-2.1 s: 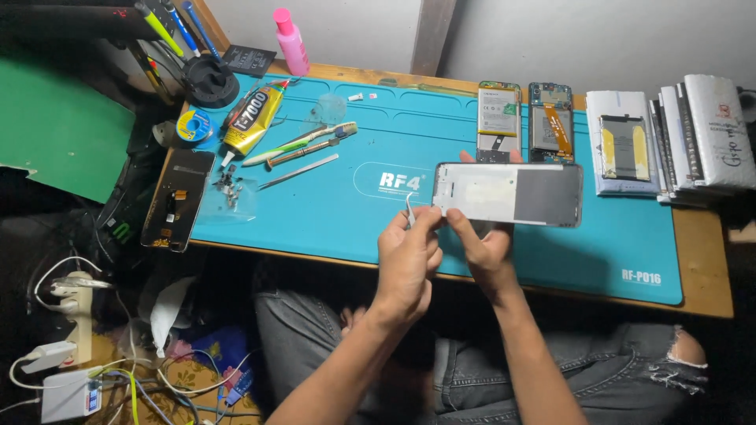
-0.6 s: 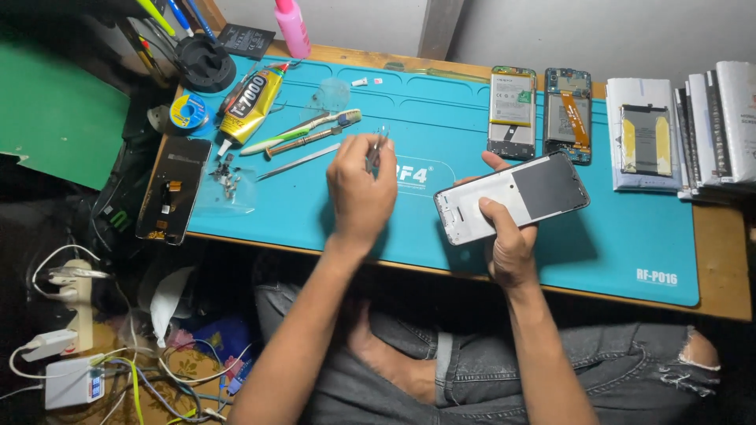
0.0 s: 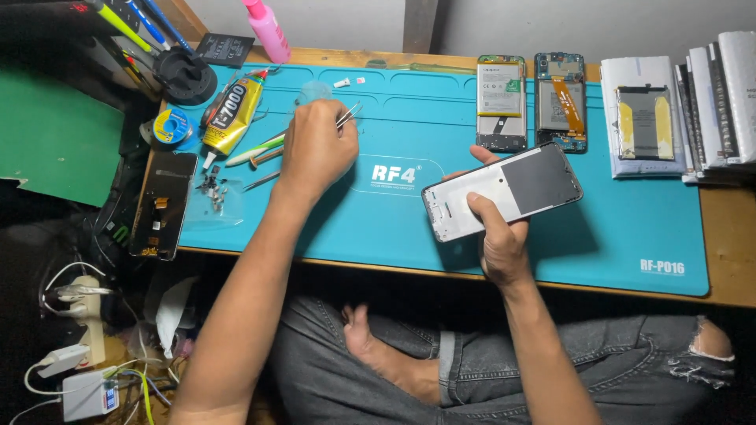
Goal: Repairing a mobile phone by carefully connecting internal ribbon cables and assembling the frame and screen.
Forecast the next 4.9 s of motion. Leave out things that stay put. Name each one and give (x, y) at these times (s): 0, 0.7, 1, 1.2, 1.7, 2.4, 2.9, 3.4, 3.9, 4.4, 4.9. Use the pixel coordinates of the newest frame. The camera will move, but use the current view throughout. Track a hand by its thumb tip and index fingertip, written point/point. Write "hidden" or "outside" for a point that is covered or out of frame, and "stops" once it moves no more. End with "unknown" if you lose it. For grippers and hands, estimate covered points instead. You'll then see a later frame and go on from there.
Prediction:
silver and black phone frame: (502, 192) (502, 193) (496, 191) (495, 192) (489, 195) (495, 194) (495, 195) (489, 196) (493, 192) (482, 194) (472, 193)
curved metal tweezers: (344, 119) (388, 188) (394, 190) (396, 189) (409, 183) (345, 130) (338, 126) (388, 231) (386, 236) (384, 241) (377, 205)
left hand: (344, 125)/(348, 135) (396, 182)/(408, 182) (415, 186)/(414, 180) (410, 186)/(418, 182) (409, 188)/(412, 185) (354, 135)/(358, 143) (344, 131)/(351, 135) (397, 222)/(395, 219) (523, 379)/(545, 358) (396, 238)/(390, 238) (390, 201)/(385, 205)
right hand: (468, 198)/(478, 147) (463, 193)/(489, 150) (458, 192)/(480, 148) (460, 191)/(479, 146) (449, 199)/(466, 154) (457, 196)/(475, 148) (458, 198)/(475, 150) (450, 199)/(466, 155) (461, 196)/(477, 151) (451, 195)/(472, 155) (454, 186)/(451, 168)

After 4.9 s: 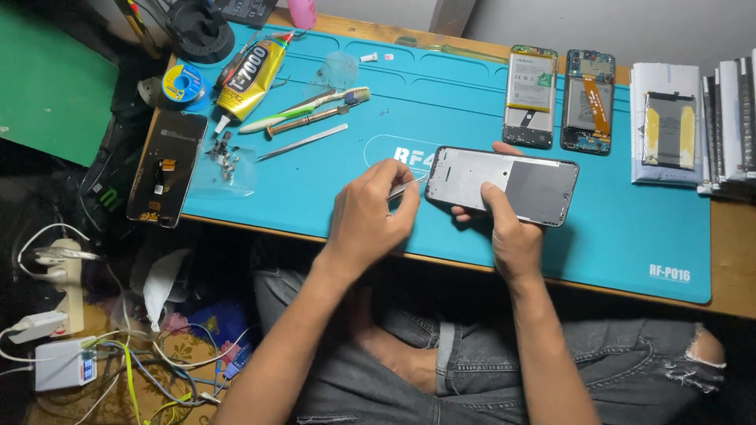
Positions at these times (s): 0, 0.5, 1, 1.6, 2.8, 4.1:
silver and black phone frame: (502, 185) (520, 181) (520, 184) (502, 190) (503, 187) (501, 174)
curved metal tweezers: (400, 189) (423, 195) (404, 206) (401, 205) (404, 217) (403, 213)
left hand: (415, 186)/(408, 189) (434, 187)/(440, 180) (427, 200)/(422, 195) (438, 221)/(425, 171) (419, 211)/(413, 214) (422, 204)/(414, 210)
right hand: (485, 176)/(481, 157) (509, 185)/(523, 138) (513, 174)/(525, 147) (489, 180)/(501, 151) (494, 193)/(513, 153) (490, 182)/(508, 139)

